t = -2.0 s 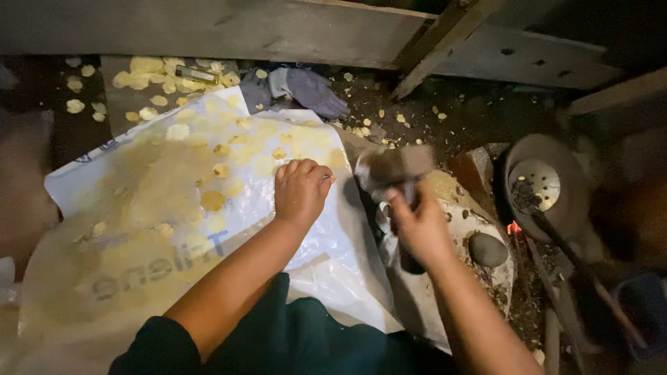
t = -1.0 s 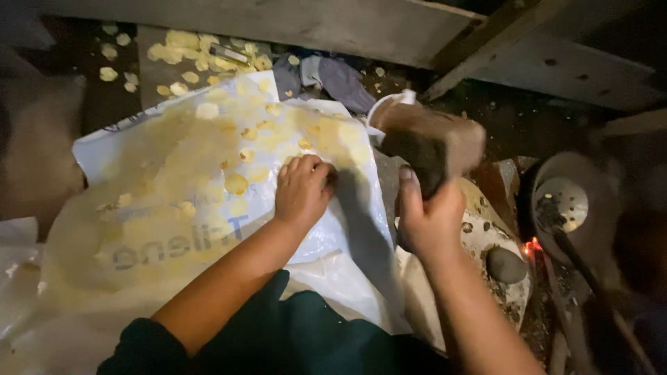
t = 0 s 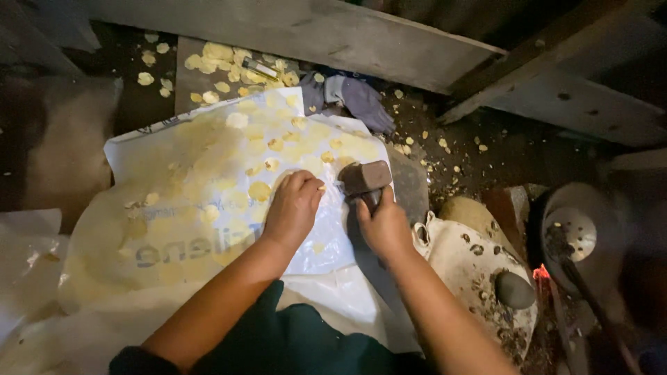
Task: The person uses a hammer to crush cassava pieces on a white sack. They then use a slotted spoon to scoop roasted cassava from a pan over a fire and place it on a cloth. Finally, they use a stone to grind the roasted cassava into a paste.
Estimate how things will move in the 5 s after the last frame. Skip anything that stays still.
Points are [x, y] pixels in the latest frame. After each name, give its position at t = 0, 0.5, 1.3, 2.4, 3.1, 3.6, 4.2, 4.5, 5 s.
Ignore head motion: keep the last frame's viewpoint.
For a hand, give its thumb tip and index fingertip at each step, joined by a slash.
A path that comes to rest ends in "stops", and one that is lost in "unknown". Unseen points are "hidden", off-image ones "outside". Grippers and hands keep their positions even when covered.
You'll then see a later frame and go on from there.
hammer with dark handle: [369, 192] [353, 186] [368, 192] [359, 204] [405, 175] [341, 188] [329, 191] [352, 204] [379, 234]
left hand: [322, 192]/[321, 185] [309, 187]/[308, 183] [300, 207]/[299, 198] [286, 222]/[279, 211] [302, 193]/[309, 164] [272, 212]/[243, 178] [279, 212]/[245, 173] [267, 196]/[236, 158] [312, 332]/[336, 309]
right hand: [360, 203]/[382, 194] [346, 196]/[363, 193] [353, 201]/[371, 196] [346, 216]/[365, 212] [382, 187]/[400, 199] [333, 200]/[351, 194] [321, 205]/[345, 193] [343, 218]/[365, 210] [400, 272]/[414, 260]

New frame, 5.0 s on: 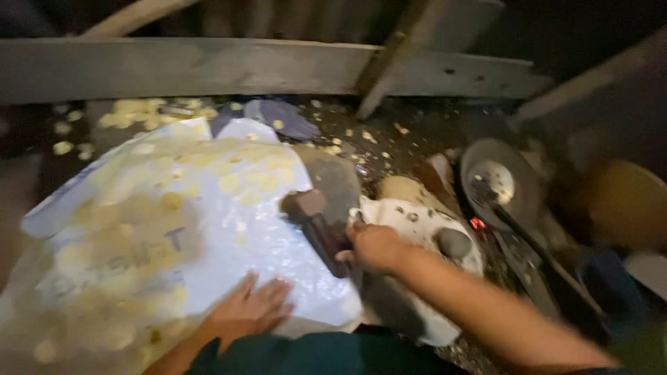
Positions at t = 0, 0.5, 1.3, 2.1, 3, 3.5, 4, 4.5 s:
long-handled slotted metal spoon: [509, 221] [514, 233] [526, 232] [530, 244] [548, 230] [530, 236] [527, 237] [523, 232]
white printed plastic sack: [177, 234] [232, 220] stops
batch of dark roasted pieces: [484, 191] [484, 191] [505, 191] [493, 199] [443, 258] stops
left hand: [278, 336]/[294, 306] [198, 268]/[226, 233] [448, 314]/[448, 285] [443, 271]/[422, 225] [439, 268]/[425, 227] stops
right hand: [345, 256]/[356, 242] [554, 279]/[554, 278] [562, 277]/[554, 267] [595, 307]/[579, 294] [580, 291]/[580, 269] [573, 284]/[567, 278] [568, 284]/[566, 287] [572, 286]/[564, 271]

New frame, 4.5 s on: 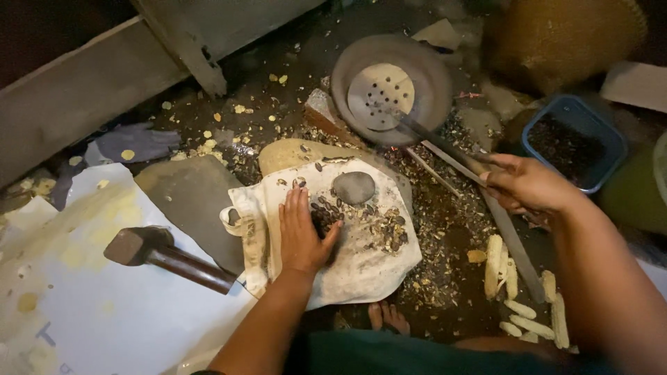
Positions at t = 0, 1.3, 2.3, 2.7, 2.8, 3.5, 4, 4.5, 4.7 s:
long-handled slotted metal spoon: [425, 134] [650, 172] [591, 192] [600, 193] [600, 196] [550, 138] [455, 114] [443, 108] [451, 104]
scoop of dark unroasted pieces: hidden hidden [559, 137] [574, 138] [581, 140] [506, 77] [382, 98] [385, 86] [384, 103]
right hand: [484, 177]/[479, 159] [638, 237]/[645, 212] [614, 226]/[622, 236] [614, 234]/[620, 241] [613, 232]/[618, 242] [574, 194]/[572, 185] [479, 162]/[477, 148] [466, 179]/[469, 148] [474, 165]/[477, 140]

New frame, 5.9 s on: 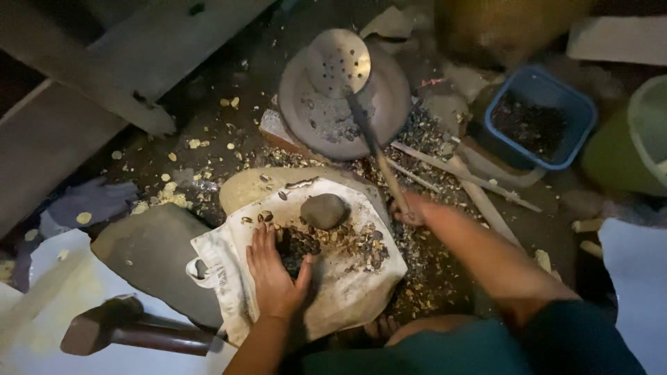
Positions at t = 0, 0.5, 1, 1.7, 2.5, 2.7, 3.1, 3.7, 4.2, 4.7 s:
long-handled slotted metal spoon: [360, 117] [359, 119] [324, 121] stops
round grey stone: [323, 210] [323, 210] [323, 210] [353, 223] [340, 234] [340, 234] [337, 237] [323, 223] [312, 237] [315, 226]
left hand: [307, 255]/[271, 227] [307, 254]/[270, 226] [317, 259]/[287, 229] [314, 245]/[310, 228] [313, 242]/[311, 234] [310, 242]/[308, 232] [321, 240]/[313, 219] [309, 239]/[304, 230] [305, 246]/[298, 234] [306, 238]/[300, 233]
right hand: [394, 204]/[391, 204] [388, 190]/[390, 196] [348, 230]/[348, 206] [337, 230]/[339, 210] [337, 251]/[329, 227] [336, 249]/[334, 225] [336, 249]/[333, 226] [318, 239]/[319, 216] [315, 247]/[305, 224] [317, 245]/[311, 221]

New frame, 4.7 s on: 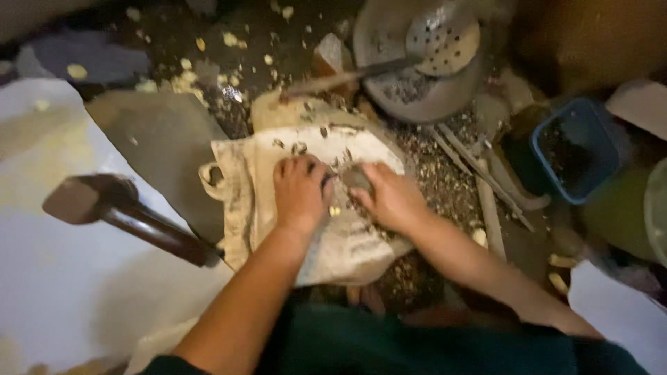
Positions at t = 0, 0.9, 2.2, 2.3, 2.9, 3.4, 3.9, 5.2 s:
round grey stone: [357, 179] [351, 180] [371, 168] [355, 169] [350, 171] [333, 161] [350, 162] [376, 173]
left hand: [335, 188]/[330, 181] [330, 190]/[329, 180] [330, 187]/[326, 171] [328, 201]/[321, 185] [329, 169]/[331, 147] [327, 228]/[317, 215] [334, 195]/[337, 189] [314, 212]/[318, 205]
right hand: [356, 198]/[355, 172] [356, 200]/[352, 173] [369, 185]/[373, 157] [355, 187]/[354, 159] [353, 187]/[354, 163] [335, 177]/[333, 147] [351, 173]/[357, 149] [371, 178]/[385, 158]

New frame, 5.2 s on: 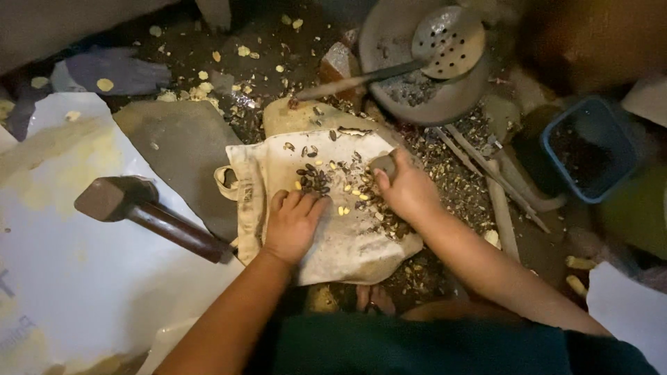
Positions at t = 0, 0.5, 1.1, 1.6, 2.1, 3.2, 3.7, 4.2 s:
round grey stone: [382, 167] [400, 167] [385, 161] [394, 166] hidden [406, 178] hidden hidden
handful of peeled yellow pieces: [354, 193] [354, 193] [354, 193] [354, 193] [354, 193] [353, 188] [314, 185] [292, 183]
left hand: [322, 205]/[325, 198] [371, 176]/[378, 162] [338, 199]/[339, 184] [323, 198]/[329, 190] [326, 161]/[331, 158] [348, 212]/[348, 207] [309, 172]/[323, 167] [296, 181]/[291, 178]
right hand: [377, 170]/[391, 152] [398, 181]/[409, 155] [383, 174]/[389, 155] [392, 186]/[399, 156] [368, 175]/[371, 177] [369, 203]/[367, 192] [368, 172]/[361, 168] [368, 176]/[365, 167]

